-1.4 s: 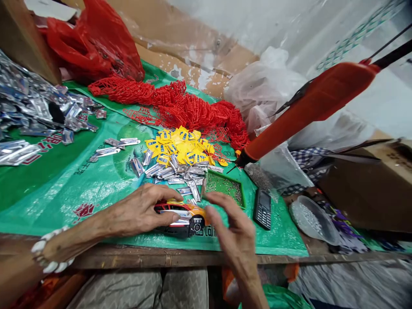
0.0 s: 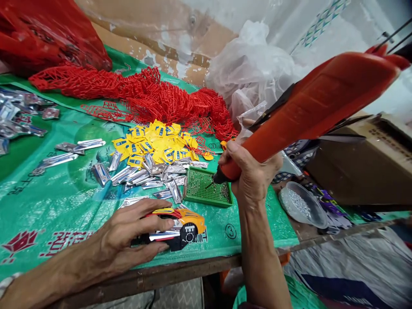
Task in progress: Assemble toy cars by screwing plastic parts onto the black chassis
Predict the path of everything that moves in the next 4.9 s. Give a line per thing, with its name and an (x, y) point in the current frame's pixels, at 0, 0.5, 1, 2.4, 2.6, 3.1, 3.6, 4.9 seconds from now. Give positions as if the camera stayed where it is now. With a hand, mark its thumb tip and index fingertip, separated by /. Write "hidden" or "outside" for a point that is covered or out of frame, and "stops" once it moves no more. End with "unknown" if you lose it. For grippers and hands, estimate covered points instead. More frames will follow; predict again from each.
red electric screwdriver: (306, 110) (284, 115) (278, 117) (263, 167) (244, 190) (229, 195) hidden (287, 132)
left hand: (162, 235)/(174, 224) (164, 236)/(175, 224) (163, 236)/(177, 224) (170, 238)/(177, 223) (170, 235)/(178, 221) (170, 238)/(179, 217) (169, 239)/(179, 220) (170, 238)/(178, 221)
right hand: (227, 141)/(238, 144) (220, 140)/(230, 135) (219, 140)/(233, 135) (271, 126)/(274, 151) unknown

